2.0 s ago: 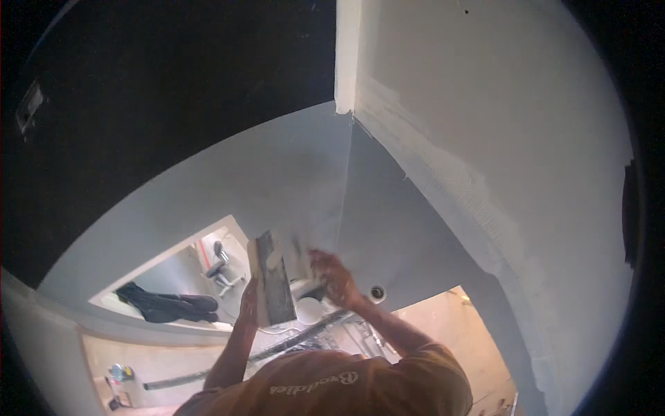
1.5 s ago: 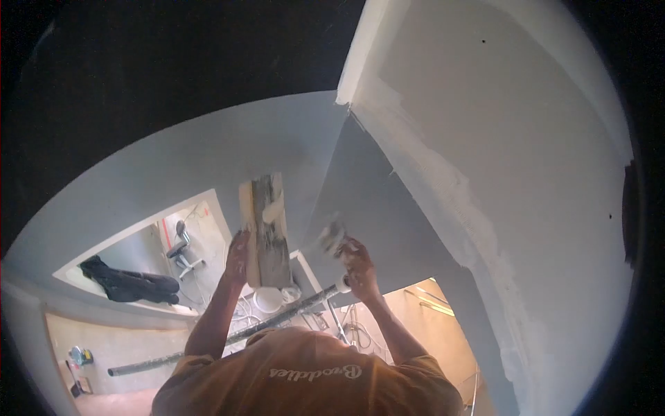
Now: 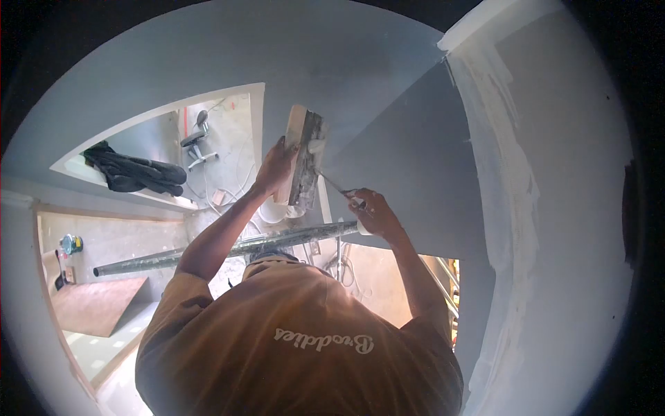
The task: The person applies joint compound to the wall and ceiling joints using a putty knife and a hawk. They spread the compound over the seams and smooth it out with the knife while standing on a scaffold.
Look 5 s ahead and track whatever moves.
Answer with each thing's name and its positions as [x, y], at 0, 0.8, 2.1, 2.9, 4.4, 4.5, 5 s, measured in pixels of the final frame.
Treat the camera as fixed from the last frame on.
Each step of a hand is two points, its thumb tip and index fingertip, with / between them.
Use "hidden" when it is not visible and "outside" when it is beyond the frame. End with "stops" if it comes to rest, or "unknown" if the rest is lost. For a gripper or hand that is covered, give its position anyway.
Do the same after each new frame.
putty knife with handle: [341, 190] [406, 175] [510, 31] [504, 36] [458, 68] [457, 67] [533, 39]
wide rectangular plastering blade (hawk): [301, 158] [300, 104] [294, 190] [290, 189] [286, 185] [283, 183] [289, 185]
left hand: [294, 145]/[292, 137] [270, 109]/[276, 89] [270, 182]/[283, 177] [267, 181]/[278, 174] [260, 175]/[277, 170] [258, 174]/[274, 168] [268, 176]/[282, 171]
right hand: [350, 203]/[350, 194] [424, 194]/[405, 172] [482, 32]/[501, 19] [474, 30]/[495, 24] [434, 71]/[451, 54] [431, 74]/[449, 56] [499, 40]/[523, 24]

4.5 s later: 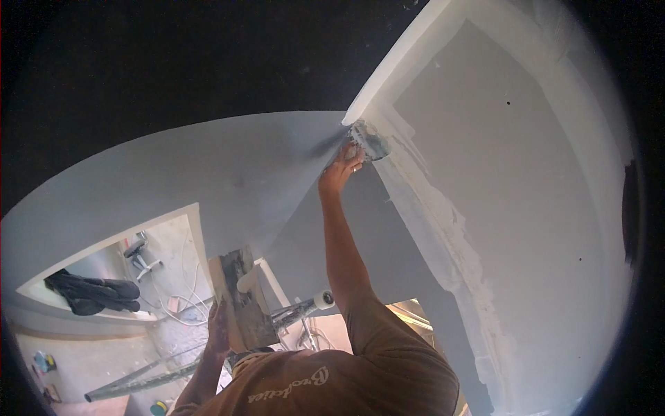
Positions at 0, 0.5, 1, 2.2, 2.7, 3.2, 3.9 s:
putty knife with handle: [361, 147] [424, 103] [428, 114] [359, 265] [314, 267] [474, 63] [469, 21]
wide rectangular plastering blade (hawk): [243, 298] [248, 297] [258, 300] [256, 272] [257, 271] [237, 289] [228, 304]
left hand: [221, 296]/[231, 287] [228, 294]/[238, 286] [238, 294]/[249, 287] [234, 278]/[248, 262] [233, 279]/[240, 261] [216, 293]/[225, 279] [208, 308]/[216, 295]
right hand: [340, 161]/[352, 140] [393, 117]/[413, 94] [399, 126]/[417, 104] [358, 289]/[346, 265] [323, 281]/[320, 259] [446, 65]/[464, 45] [446, 13]/[464, 4]

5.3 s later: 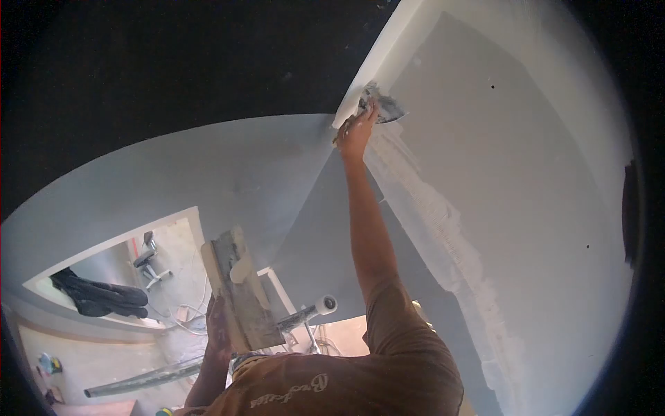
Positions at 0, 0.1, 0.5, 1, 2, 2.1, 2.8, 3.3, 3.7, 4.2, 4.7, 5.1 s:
putty knife with handle: [373, 111] [369, 117] [358, 136] [353, 161] [352, 269] [336, 268] [312, 272] [343, 274] [379, 152] [375, 108] [356, 137] [375, 108]
wide rectangular plastering blade (hawk): [242, 290] [242, 290] [236, 295] [241, 282] [258, 243] [254, 241] [256, 255] [246, 236] [237, 274] [224, 298] stops
left hand: [220, 295]/[227, 280] [218, 295]/[227, 281] [211, 299]/[221, 288] [220, 283]/[230, 274] [240, 244]/[240, 230] [239, 245]/[233, 229] [244, 247]/[242, 236] [227, 235]/[227, 223] [218, 271]/[215, 259] [207, 297]/[207, 287] [208, 291]/[208, 281] [208, 296]/[210, 287]
right hand: [352, 118]/[370, 98] [349, 124]/[364, 105] [337, 147]/[353, 126] [339, 172]/[347, 150] [351, 276]/[351, 252] [337, 283]/[335, 256] [314, 281]/[308, 273] [360, 281]/[340, 267] [358, 162]/[366, 150] [356, 118]/[367, 103] [341, 149]/[349, 135] [350, 118]/[365, 105]

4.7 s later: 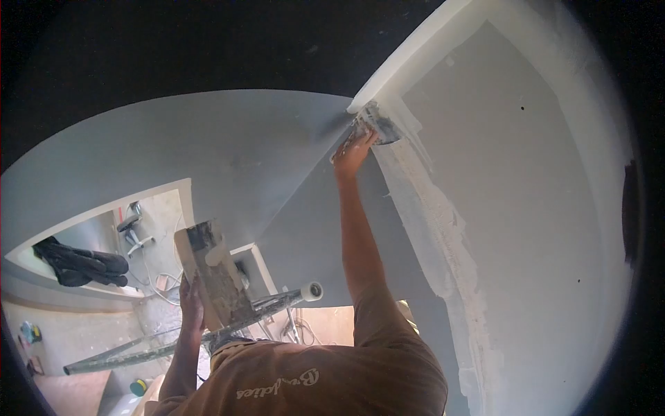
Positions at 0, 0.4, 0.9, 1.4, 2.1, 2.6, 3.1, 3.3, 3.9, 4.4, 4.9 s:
putty knife with handle: [371, 128] [397, 102] [383, 107] [371, 126] [352, 196] [361, 309] [346, 319] [325, 316] [370, 284] [365, 290] [350, 308]
wide rectangular plastering blade (hawk): [215, 277] [212, 281] [215, 281] [211, 282] [235, 276] [270, 264] [286, 266] [297, 271] [311, 302] [295, 274] [326, 282]
left hand: [195, 273]/[195, 261] [194, 278]/[197, 268] [196, 278]/[199, 267] [191, 282]/[193, 271] [216, 270]/[223, 259] [256, 259]/[257, 245] [276, 267]/[264, 246] [288, 274]/[276, 254] [301, 301]/[295, 284] [279, 276]/[278, 259] [312, 291]/[307, 272]
right hand: [352, 138]/[364, 124] [369, 107]/[388, 97] [363, 111]/[379, 98] [348, 135]/[367, 123] [338, 216]/[349, 197] [365, 324]/[359, 312] [352, 333]/[345, 322] [334, 329]/[327, 320] [363, 303]/[363, 295] [362, 305]/[363, 292] [359, 323]/[353, 312]

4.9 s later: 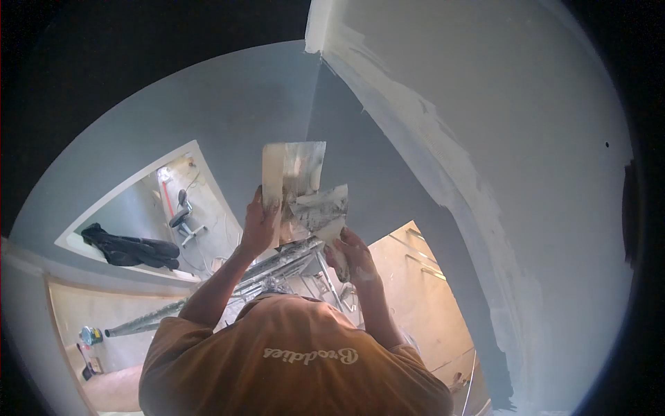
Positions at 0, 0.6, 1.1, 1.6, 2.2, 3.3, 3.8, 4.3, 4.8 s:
putty knife with handle: [326, 220] [329, 137] [336, 114] [349, 44] [351, 38] [348, 34] [342, 52] stops
wide rectangular plastering blade (hawk): [291, 190] [255, 224] [241, 240] [257, 238] [251, 244] [253, 249] [250, 250] [254, 245] [260, 246]
left hand: [275, 198]/[272, 184] [242, 229]/[237, 216] [228, 239]/[229, 233] [244, 237]/[246, 233] [238, 241]/[243, 238] [239, 249]/[241, 244] [236, 250]/[238, 245] [240, 244]/[243, 238] [246, 245]/[247, 239]
right hand: [338, 238]/[332, 227] [331, 156]/[327, 146] [327, 135]/[327, 124] [364, 39]/[348, 39] [356, 28]/[350, 32] [348, 24]/[347, 28] [352, 61]/[345, 48] [354, 69]/[349, 58] [354, 71]/[348, 55]

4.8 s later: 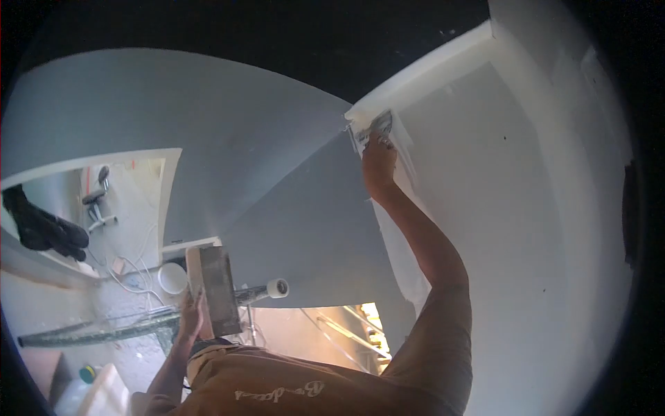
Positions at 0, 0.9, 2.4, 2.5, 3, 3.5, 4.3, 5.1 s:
putty knife with handle: [377, 133] [312, 252] [355, 123] [349, 136] [367, 143] [370, 130] [285, 274] [341, 315]
wide rectangular plastering blade (hawk): [213, 291] [245, 252] [156, 273] [158, 272] [168, 276] [162, 277] [232, 241] [327, 278]
left hand: [199, 287]/[196, 278] [230, 249]/[249, 248] [143, 277]/[154, 273] [145, 276]/[156, 272] [151, 274]/[162, 271] [147, 275]/[158, 272] [215, 240]/[222, 233] [319, 289]/[314, 268]
right hand: [377, 156]/[379, 139] [324, 274]/[320, 259] [342, 143]/[361, 126] [335, 154]/[353, 138] [340, 152]/[359, 137] [345, 140]/[364, 125] [294, 289]/[291, 267] [346, 331]/[340, 324]

